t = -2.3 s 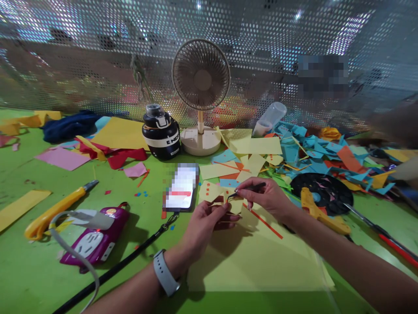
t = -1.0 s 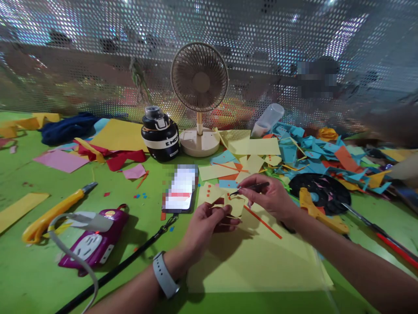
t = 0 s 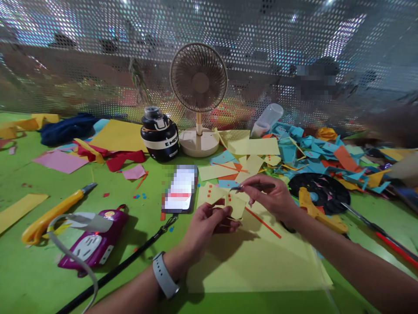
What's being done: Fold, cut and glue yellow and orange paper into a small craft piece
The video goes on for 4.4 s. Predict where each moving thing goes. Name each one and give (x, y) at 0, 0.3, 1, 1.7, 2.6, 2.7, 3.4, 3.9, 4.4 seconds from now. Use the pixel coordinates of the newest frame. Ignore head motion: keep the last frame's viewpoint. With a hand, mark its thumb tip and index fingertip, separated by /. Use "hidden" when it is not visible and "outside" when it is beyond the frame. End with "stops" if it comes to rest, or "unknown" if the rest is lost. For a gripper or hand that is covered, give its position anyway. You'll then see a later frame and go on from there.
metal tweezers: (246, 188) (247, 183) (243, 187) (263, 194) (252, 197) stops
yellow hot glue gun: (315, 211) (315, 211) (315, 211) (315, 211) (311, 206) (314, 201) (270, 208) (267, 210) (266, 210)
right hand: (243, 188)/(240, 188) (238, 185)/(235, 184) (229, 199)/(228, 183) (258, 188)/(247, 187) (323, 217)/(309, 197) (324, 211)/(315, 193) (256, 218)/(252, 220) (254, 221)/(252, 224) (253, 220)/(258, 231)

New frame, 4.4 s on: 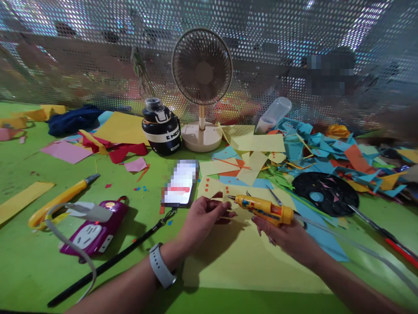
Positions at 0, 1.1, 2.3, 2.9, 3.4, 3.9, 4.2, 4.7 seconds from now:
small yellow paper cutout with orange dots: (218, 189) (218, 190) (220, 194) (215, 188) (213, 187) (202, 179) stops
metal tweezers: (249, 194) (249, 194) (249, 194) (249, 194) (249, 194) (267, 194) (276, 189) (253, 181)
yellow hot glue gun: (266, 209) (267, 210) (263, 218) (315, 198) (315, 204) (319, 206) stops
left hand: (231, 203)/(225, 200) (233, 203)/(228, 206) (234, 207)/(229, 206) (228, 200)/(219, 194) (228, 199)/(220, 195) (218, 191)/(210, 185) stops
right hand: (252, 219)/(258, 230) (252, 219)/(251, 221) (253, 225)/(267, 232) (311, 203)/(313, 194) (317, 204)/(315, 203) (260, 197)/(263, 201) (267, 190)/(257, 186) (246, 179)/(247, 184)

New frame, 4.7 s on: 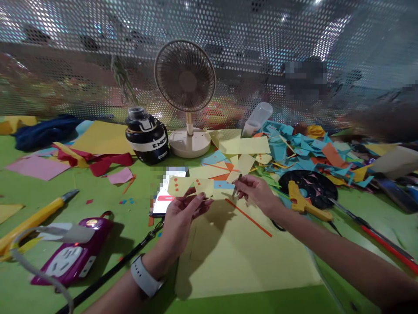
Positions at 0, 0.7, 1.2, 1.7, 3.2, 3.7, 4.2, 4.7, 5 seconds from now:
small yellow paper cutout with orange dots: (191, 186) (192, 186) (193, 187) (193, 187) (194, 187) (195, 187) (198, 190) stops
metal tweezers: (237, 185) (230, 178) (228, 180) (229, 179) (228, 181) (230, 180) (219, 187) stops
left hand: (206, 194)/(199, 190) (207, 195)/(198, 191) (207, 196)/(199, 192) (208, 196)/(200, 192) (209, 197)/(201, 192) (208, 196)/(200, 193) (210, 198)/(203, 196) stops
right hand: (234, 182)/(237, 187) (224, 178)/(222, 182) (223, 181)/(221, 186) (223, 178)/(221, 186) (223, 181)/(220, 187) (224, 178)/(223, 186) (218, 184)/(212, 191) (221, 182)/(218, 190) (220, 185)/(217, 187)

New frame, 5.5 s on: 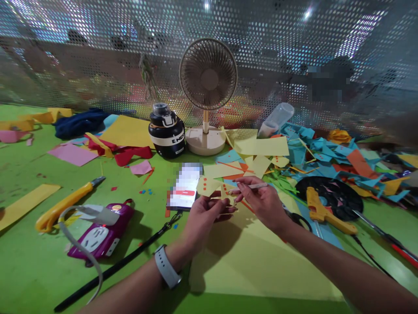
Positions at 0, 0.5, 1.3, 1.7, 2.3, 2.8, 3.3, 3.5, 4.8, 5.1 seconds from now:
small yellow paper cutout with orange dots: (216, 188) (216, 187) (218, 189) (220, 192) (221, 193) (223, 199) (237, 204) (241, 207) (307, 161) (305, 163)
metal tweezers: (251, 188) (252, 188) (252, 176) (253, 185) (256, 191) (261, 202) (273, 213) (279, 218) (329, 164) (328, 165)
left hand: (228, 198)/(220, 195) (228, 198)/(220, 195) (232, 200)/(224, 196) (234, 202)/(227, 200) (236, 204)/(230, 200) (242, 211)/(237, 206) (252, 220)/(248, 206) (258, 225)/(253, 216) (261, 216)/(253, 208) (261, 217)/(254, 210)
right hand: (239, 185)/(234, 186) (239, 185)/(235, 183) (252, 178)/(242, 176) (240, 194)/(235, 186) (241, 197)/(236, 188) (245, 206)/(240, 193) (256, 214)/(252, 200) (261, 217)/(254, 202) (310, 159)/(307, 157) (318, 159)/(312, 157)

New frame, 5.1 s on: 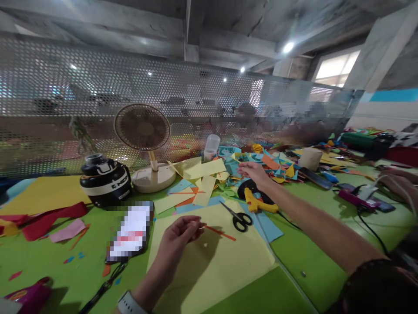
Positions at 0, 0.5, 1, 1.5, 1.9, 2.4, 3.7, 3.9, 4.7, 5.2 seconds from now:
metal tweezers: (245, 166) (237, 227) (223, 211) (213, 199) stops
black-handled scissors: (238, 219) (238, 219) (241, 210) stops
thin orange paper strip: (220, 233) (220, 233) (211, 210) (216, 210) (221, 210) stops
large pale yellow paper sheet: (209, 254) (209, 254) (210, 252) (203, 256) (203, 259) (205, 254) (208, 240) (206, 244) (197, 237) (202, 233)
left hand: (200, 221)/(199, 219) (214, 250)/(213, 226) (218, 289)/(214, 240) (208, 311)/(215, 251) (199, 270)/(204, 236) (206, 288)/(209, 240) (182, 232)/(190, 221) (192, 259)/(208, 244) (193, 251)/(185, 273) (194, 249)/(182, 270)
right hand: (238, 164)/(236, 164) (233, 239)/(224, 228) (216, 232)/(211, 213) (212, 210)/(206, 200) outside/(223, 257) outside/(222, 256) (245, 235)/(235, 210) (243, 239)/(239, 204) (224, 260)/(211, 230) (227, 295)/(208, 251)

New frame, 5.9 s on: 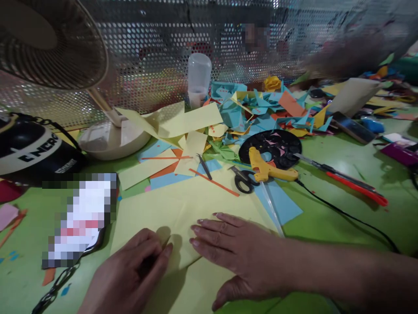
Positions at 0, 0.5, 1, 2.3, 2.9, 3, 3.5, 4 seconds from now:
large pale yellow paper sheet: (185, 222) (187, 223) (187, 224) (185, 227) (182, 238) (184, 235) (178, 245) (176, 248)
left hand: (170, 253)/(156, 274) (172, 247)/(157, 275) (169, 245)/(157, 266) outside/(208, 254) outside/(201, 259) unknown
right hand: (215, 310)/(192, 244) (217, 308)/(192, 245) outside/(192, 245) outside/(211, 234) (251, 301)/(230, 225) (251, 299)/(231, 224) (242, 301)/(227, 222) outside/(207, 237)

